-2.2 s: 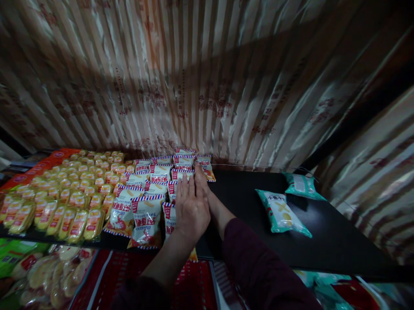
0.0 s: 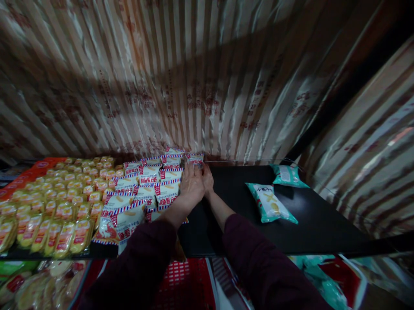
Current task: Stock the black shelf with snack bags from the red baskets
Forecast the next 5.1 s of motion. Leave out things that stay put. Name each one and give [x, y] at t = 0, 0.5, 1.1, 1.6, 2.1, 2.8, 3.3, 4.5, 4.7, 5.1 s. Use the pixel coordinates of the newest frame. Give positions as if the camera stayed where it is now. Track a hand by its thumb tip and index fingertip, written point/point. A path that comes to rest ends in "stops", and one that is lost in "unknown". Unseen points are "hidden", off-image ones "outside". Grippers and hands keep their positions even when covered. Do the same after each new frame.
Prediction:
white and orange snack bag with striped edges: hidden hidden hidden hidden hidden [264, 307] [263, 309] [229, 272] [230, 275] [228, 299]
left hand: [197, 179]/[197, 167] [200, 173]/[200, 168] [198, 174]/[198, 174] [210, 191]/[208, 190] [257, 296]/[255, 278] outside/[243, 286] outside/[245, 289] [223, 284]/[208, 241] [223, 288]/[211, 241] [211, 260]/[211, 264]
right hand: [199, 170]/[200, 163] [197, 171]/[196, 163] [196, 171]/[197, 161] [207, 189]/[200, 183] [257, 294]/[239, 273] [269, 299]/[263, 284] unknown

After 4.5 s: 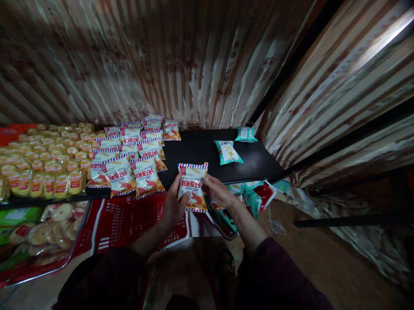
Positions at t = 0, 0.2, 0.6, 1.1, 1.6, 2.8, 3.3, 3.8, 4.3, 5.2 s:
white and orange snack bag with striped edges: [193, 187] [194, 188] [190, 198] [178, 184] [180, 184] [186, 192] [184, 186] [189, 172] [190, 170] [182, 175]
left hand: [189, 193]/[181, 174] [188, 194]/[183, 173] [181, 180]/[182, 184] [163, 167]/[163, 179] [161, 166]/[161, 174] [183, 184]/[181, 187] [179, 180]/[178, 185] [177, 179]/[171, 168] [187, 190]/[185, 174] [189, 186]/[184, 174]
right hand: [204, 178]/[195, 177] [200, 171]/[195, 175] [194, 179]/[191, 181] [189, 197]/[183, 194] [185, 204]/[183, 203] [197, 177]/[194, 177] [199, 175]/[191, 176] [195, 183]/[196, 172] [196, 184]/[198, 170] [198, 187]/[195, 171]

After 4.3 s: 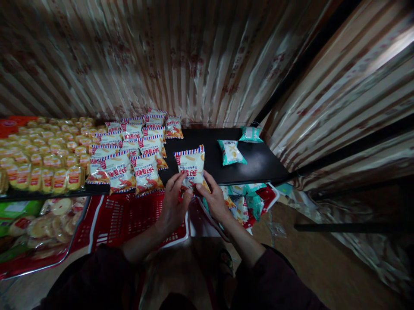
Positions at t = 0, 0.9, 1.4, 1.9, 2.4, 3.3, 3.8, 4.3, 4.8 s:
white and orange snack bag with striped edges: [191, 170] [183, 174] [193, 178] [191, 179] [192, 179] [194, 181] [184, 170] [194, 168] [191, 165]
left hand: [188, 190]/[187, 174] [190, 187]/[186, 174] [192, 191]/[189, 176] [191, 186]/[189, 184] [189, 185]/[190, 184] [194, 189]/[193, 186] [187, 179]/[185, 174] [190, 187]/[194, 176] [185, 190]/[188, 176]
right hand: [197, 184]/[200, 169] [200, 188]/[197, 171] [201, 176]/[196, 173] [200, 176]/[195, 174] [200, 175]/[196, 174] [203, 170]/[198, 174] [192, 186]/[193, 172] [196, 187]/[197, 167] [199, 175]/[196, 167]

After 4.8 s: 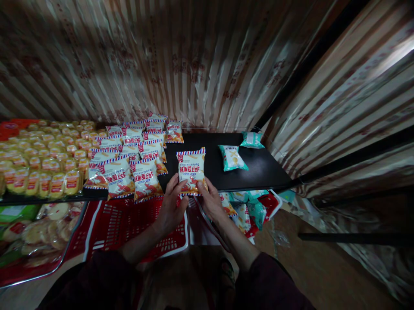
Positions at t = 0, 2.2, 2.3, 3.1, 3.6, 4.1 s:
white and orange snack bag with striped edges: [191, 171] [176, 137] [176, 137] [175, 138] [175, 143] [175, 143]
white and orange snack bag with striped edges: [226, 204] hidden hidden hidden hidden [216, 205]
left hand: [185, 197]/[188, 182] [180, 146]/[175, 139] [179, 145]/[175, 139] [179, 148]/[180, 141] [183, 166]/[189, 161] [213, 219]/[215, 210]
right hand: [199, 182]/[196, 174] [182, 145]/[183, 139] [182, 146]/[183, 141] [181, 142]/[186, 136] [206, 171]/[205, 163] [229, 200]/[225, 194]

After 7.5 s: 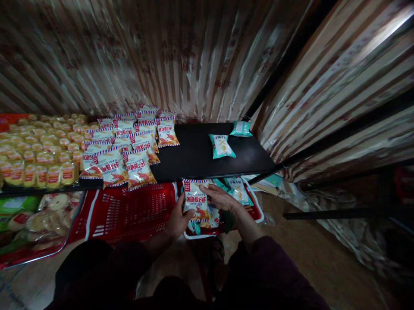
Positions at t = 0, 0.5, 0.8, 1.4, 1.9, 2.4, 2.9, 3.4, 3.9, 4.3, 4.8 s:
white and orange snack bag with striped edges: [197, 199] [190, 184] [187, 175] [180, 174] [177, 167] [183, 160] [181, 159] [177, 162] [173, 166] [182, 174] [185, 179]
right hand: [200, 187]/[196, 191] [196, 170]/[190, 172] [192, 161]/[188, 164] [187, 160]/[183, 161] [184, 171]/[183, 162] [188, 166]/[190, 155] [194, 162]/[188, 155] [188, 168]/[182, 157] [181, 172]/[178, 159] [196, 156]/[194, 156] [194, 158]/[194, 156]

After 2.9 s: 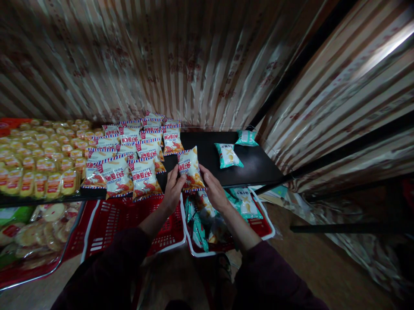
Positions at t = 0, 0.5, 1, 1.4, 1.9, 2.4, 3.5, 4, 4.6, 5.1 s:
white and orange snack bag with striped edges: [190, 170] [187, 172] [182, 177] [191, 186] [194, 191] [187, 178] [187, 172] [182, 182] [182, 179] [193, 175]
left hand: [183, 174]/[180, 165] [177, 167]/[189, 165] [187, 178]/[189, 174] [189, 189]/[193, 182] [193, 196]/[197, 187] [186, 185]/[189, 177] [182, 175]/[183, 168] unknown
right hand: [204, 174]/[197, 165] [199, 180]/[191, 168] [191, 184]/[188, 169] [206, 166]/[203, 166] [203, 169]/[202, 166] [206, 168]/[203, 167] [198, 177]/[197, 169] [194, 185]/[191, 175] [187, 196]/[186, 176] [188, 191]/[199, 165]

